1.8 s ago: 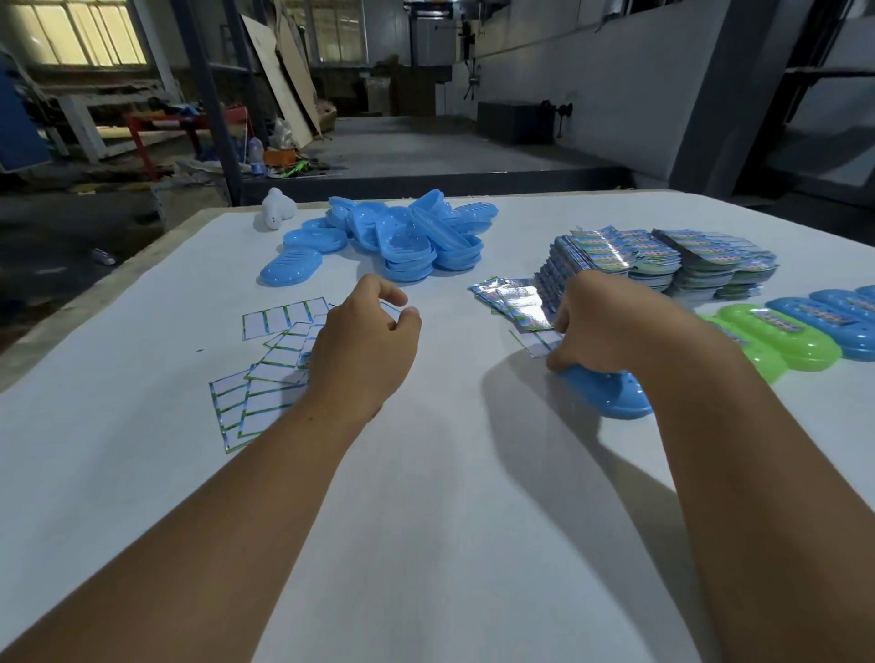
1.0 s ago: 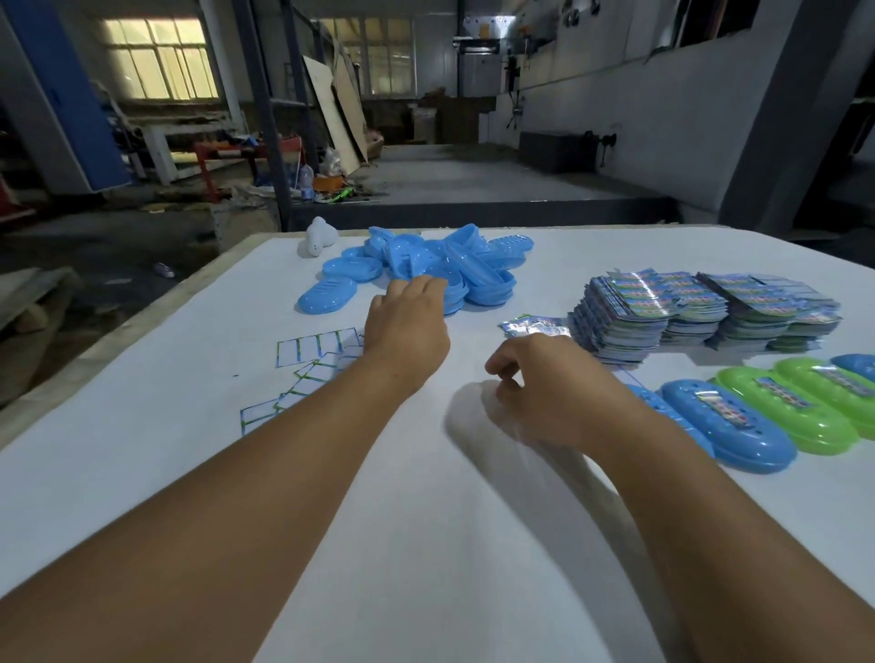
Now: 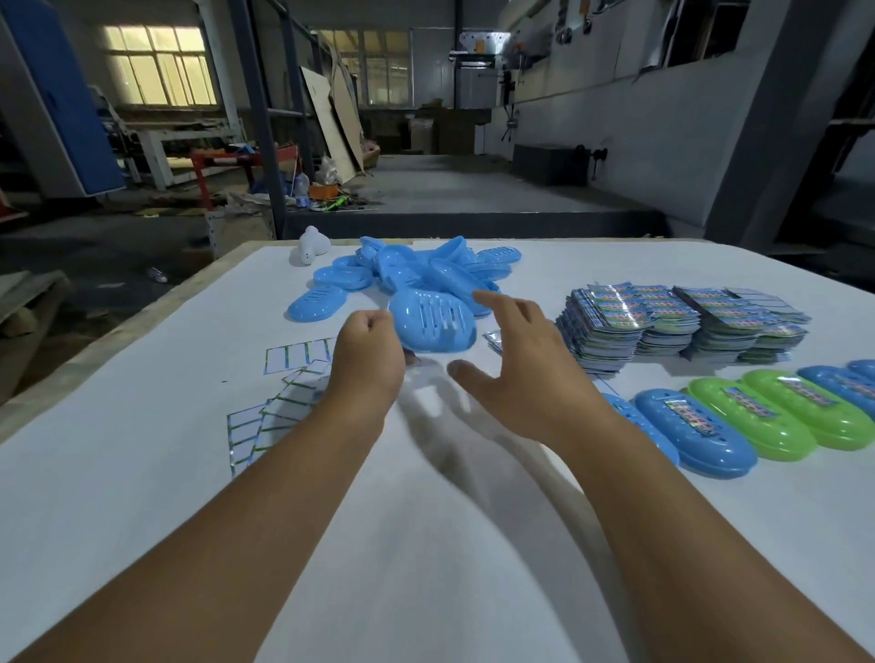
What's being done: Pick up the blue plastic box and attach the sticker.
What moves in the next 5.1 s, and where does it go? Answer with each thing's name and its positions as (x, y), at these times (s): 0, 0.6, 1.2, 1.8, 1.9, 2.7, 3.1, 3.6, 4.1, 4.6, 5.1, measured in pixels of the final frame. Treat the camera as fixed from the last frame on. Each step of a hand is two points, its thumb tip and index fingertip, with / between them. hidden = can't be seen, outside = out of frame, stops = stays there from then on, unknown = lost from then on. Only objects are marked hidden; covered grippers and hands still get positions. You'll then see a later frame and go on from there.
blue plastic soap box: (432, 320) (449, 378) (444, 401) stops
mostly empty white sticker sheet: hidden hidden (330, 375) (395, 335) (414, 332) (439, 327) (436, 329) (417, 334) (412, 332) (408, 333) (401, 342)
colorful label sticker: hidden hidden hidden (401, 366) (420, 371) (450, 358) (447, 367) (450, 354) (458, 360) (465, 359) (468, 358)
left hand: (379, 312)/(398, 322) (369, 340)/(375, 357) (362, 390)/(325, 368) (402, 343)/(382, 312) (428, 348)/(410, 319) (430, 356)/(422, 323) (440, 359)/(430, 328) (425, 344)/(430, 339) (398, 342)/(415, 318) (384, 331)/(404, 312) (372, 334)/(391, 318)
right hand: (455, 361)/(475, 288) (443, 394)/(457, 347) (441, 420)/(454, 372) (446, 355)/(458, 333) (435, 361)/(445, 339) (461, 345)/(476, 324) (441, 354)/(454, 381) (469, 349)/(475, 379) (483, 361)/(486, 392) (488, 356)/(490, 386) (495, 348)/(505, 377)

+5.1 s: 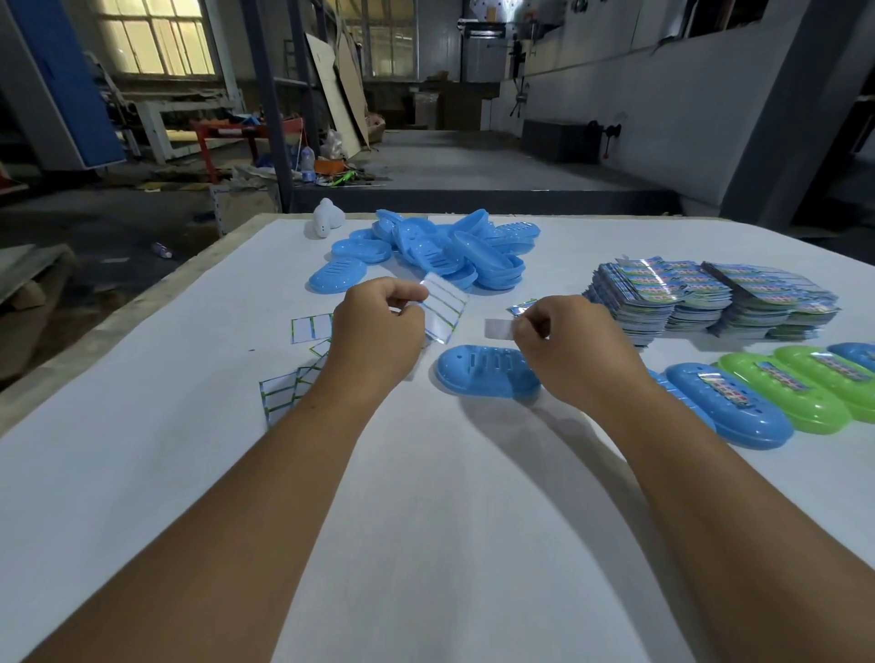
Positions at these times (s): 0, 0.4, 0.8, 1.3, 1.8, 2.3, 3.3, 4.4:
blue plastic soap box: (488, 372) (488, 372) (488, 372) (488, 372) (488, 372) (488, 372) (488, 372) (552, 418)
mostly empty white sticker sheet: (439, 309) (399, 337) (377, 340) (377, 340) hidden hidden hidden hidden
colorful label sticker: (500, 328) (490, 334) (491, 333) (488, 319) (493, 330) (486, 349) (490, 355) hidden
left hand: (404, 303)/(422, 287) (387, 343)/(379, 338) (492, 334)/(492, 341) (489, 328)/(479, 338) (475, 329)/(473, 341) (474, 335)/(459, 352) (486, 345)/(459, 354) (448, 326)/(446, 327)
right hand: (528, 319)/(538, 348) (521, 331)/(535, 353) (501, 326)/(514, 348) (485, 319)/(493, 356) (515, 325)/(531, 354) (496, 337)/(527, 363) (502, 349)/(529, 373) (494, 395)/(531, 385)

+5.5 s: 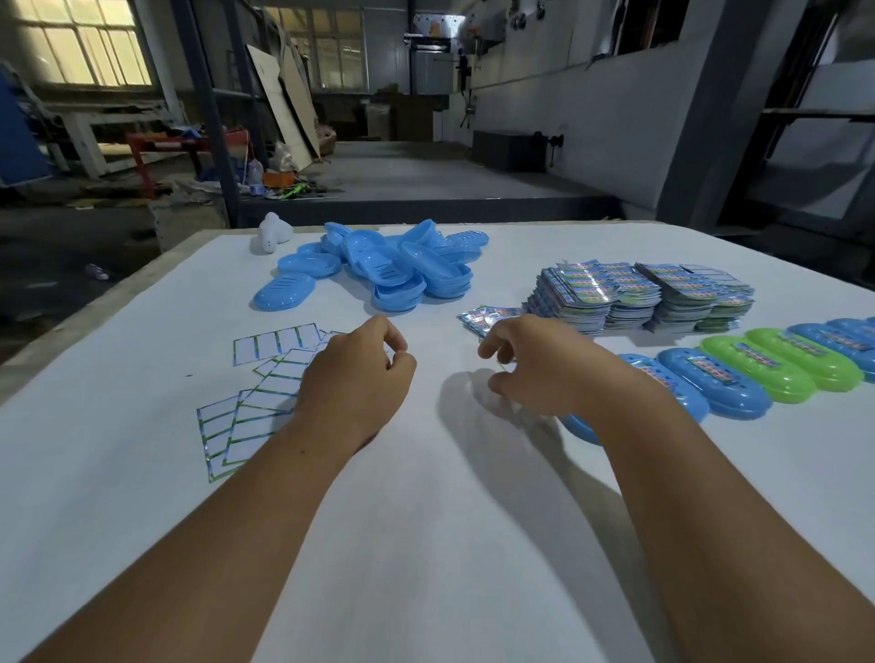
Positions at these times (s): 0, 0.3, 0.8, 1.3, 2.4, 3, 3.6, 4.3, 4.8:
blue plastic soap box: (398, 287) (398, 287) (400, 279) (405, 268) (423, 387) stops
colorful sticker sheet: hidden hidden hidden hidden hidden (497, 352) (379, 338) (428, 370) (432, 365)
colorful label sticker: hidden hidden hidden hidden hidden hidden (374, 317) (430, 328) (426, 325)
left hand: (397, 351)/(399, 352) (399, 346)/(401, 349) (407, 293)/(396, 274) (387, 250)/(387, 264) (414, 362)/(410, 357) (414, 359)/(409, 356) (373, 327)/(368, 361) (405, 324)/(413, 341) (404, 321)/(411, 342)
right hand: (492, 373)/(477, 348) (454, 369)/(447, 357) (446, 361)/(434, 357) (442, 357)/(435, 349) (434, 359)/(454, 333) (523, 338)/(534, 354) (390, 373)/(399, 380) (432, 320)/(432, 291) (429, 322)/(445, 327)

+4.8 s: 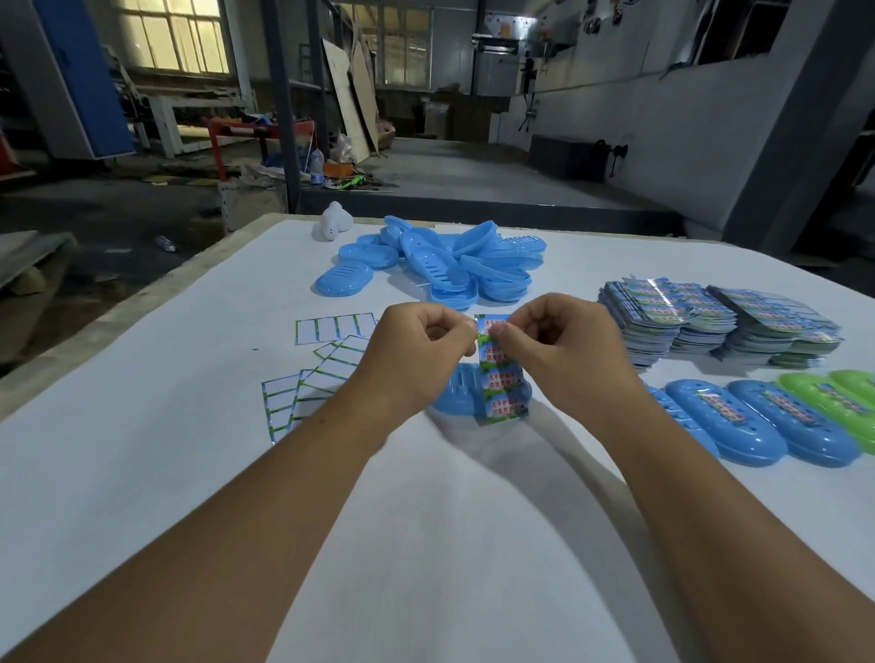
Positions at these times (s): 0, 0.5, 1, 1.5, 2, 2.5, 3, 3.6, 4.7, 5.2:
blue plastic soap box: (468, 391) (468, 391) (468, 391) (468, 391) (468, 391) (468, 391) (468, 391) (468, 391) (468, 391) (488, 388)
colorful sticker sheet: (500, 368) (509, 383) (480, 367) (382, 379) (342, 375) stops
colorful label sticker: (491, 327) (493, 333) (510, 329) (505, 334) (488, 323) (490, 327) (486, 332) (483, 359) (481, 371) (488, 377)
left hand: (470, 321)/(475, 343) (484, 332)/(488, 343) (445, 318)/(443, 340) (355, 312)/(341, 328) (489, 324)/(491, 339) (484, 324)/(493, 331) (472, 316)/(476, 328) (472, 349)/(467, 359) (473, 343)/(445, 352) (460, 329)/(449, 343)
right hand: (493, 325)/(510, 331) (502, 336)/(498, 363) (529, 330)/(520, 355) (528, 333)/(522, 361) (502, 322)/(522, 352) (496, 326)/(514, 354) (507, 326)/(520, 352) (496, 351)/(523, 379) (483, 362)/(513, 388) (457, 387)/(454, 336)

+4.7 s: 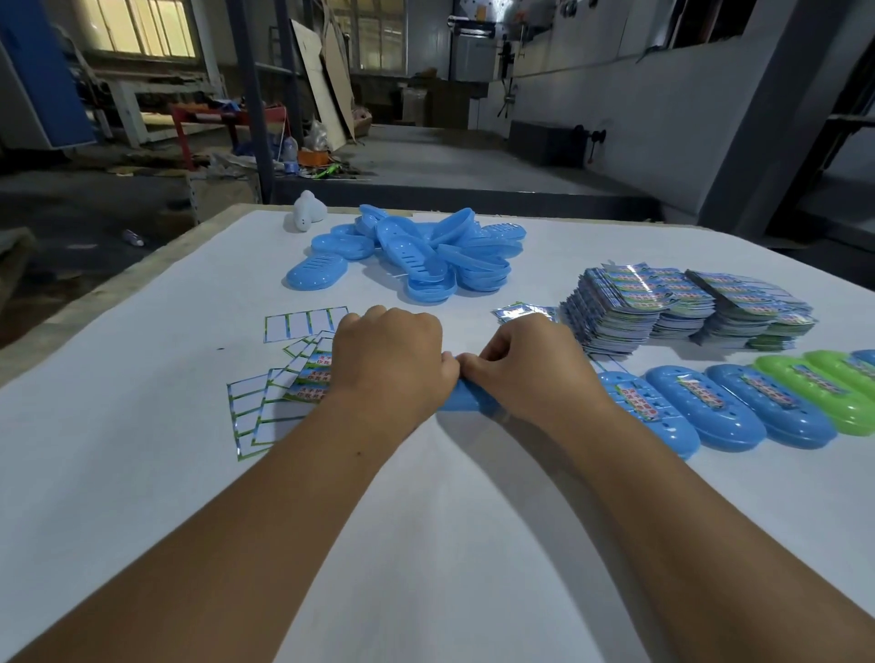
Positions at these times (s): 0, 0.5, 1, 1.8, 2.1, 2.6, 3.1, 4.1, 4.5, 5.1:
blue plastic soap box: (465, 392) (459, 385) (565, 427) (652, 424) stops
blue plastic soap box: (429, 283) (429, 283) (429, 283) (429, 283) (440, 277) (442, 281) (464, 328) (447, 381) (445, 385) (452, 392)
colorful sticker sheet: (313, 373) (313, 373) (313, 373) (313, 373) (313, 373) hidden hidden hidden (346, 388) (430, 356)
left hand: (450, 336)/(420, 345) (435, 322)/(424, 336) (443, 331)/(434, 347) (442, 323)/(435, 327) (454, 307)/(442, 279) (435, 280)/(427, 282) (408, 292)/(420, 311) (373, 327)/(350, 319) (374, 358)/(338, 318) (436, 304)/(426, 292)
right hand: (460, 355)/(492, 380) (432, 382)/(429, 328) (488, 393)/(549, 396) (543, 346)/(529, 323) (519, 331)/(504, 322) (514, 323)/(509, 310) (462, 361)/(473, 297) (457, 390)/(465, 344) (457, 391)/(466, 346) (447, 333)/(451, 319)

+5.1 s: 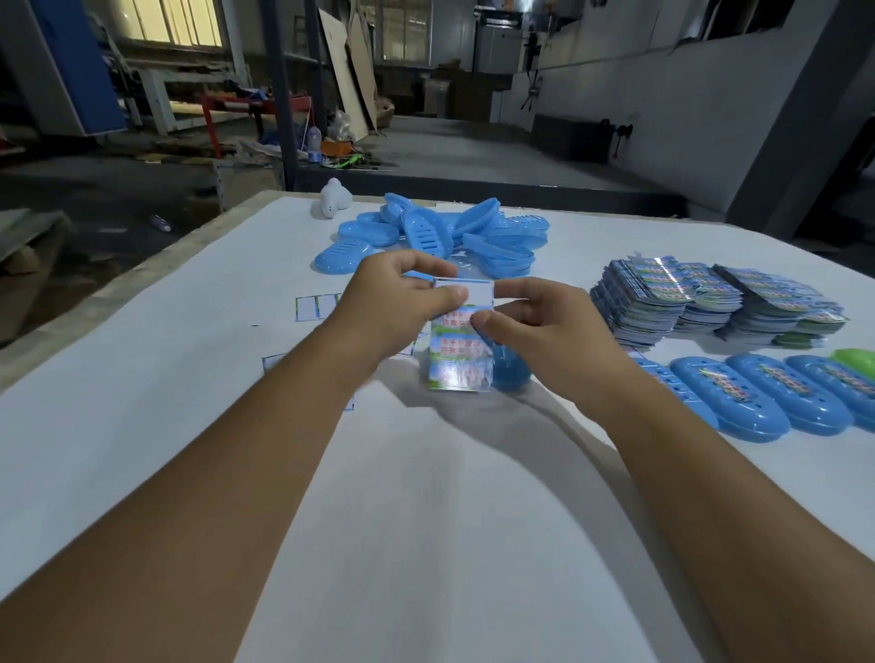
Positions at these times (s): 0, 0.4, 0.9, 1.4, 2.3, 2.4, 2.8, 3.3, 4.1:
colorful sticker sheet: (461, 335) (493, 323) (495, 328) (517, 376) (524, 329) (523, 328) (525, 325) (506, 336) (488, 341)
colorful label sticker: (459, 319) (489, 308) (489, 312) (504, 369) (514, 318) (513, 317) (513, 310) (494, 313) (500, 310)
left hand: (466, 288)/(456, 276) (465, 301)/(460, 276) (467, 305)/(465, 280) (480, 318)/(479, 295) (490, 318)/(488, 336) (492, 314)/(492, 333) (491, 307)/(498, 323) (482, 308)/(484, 323) (499, 287)/(495, 325)
right hand: (475, 316)/(480, 302) (504, 301)/(505, 292) (500, 303)/(507, 291) (486, 315)/(507, 317) (511, 290)/(519, 284) (510, 286)/(517, 281) (509, 280)/(518, 274) (498, 312)/(496, 338) (509, 303)/(505, 333)

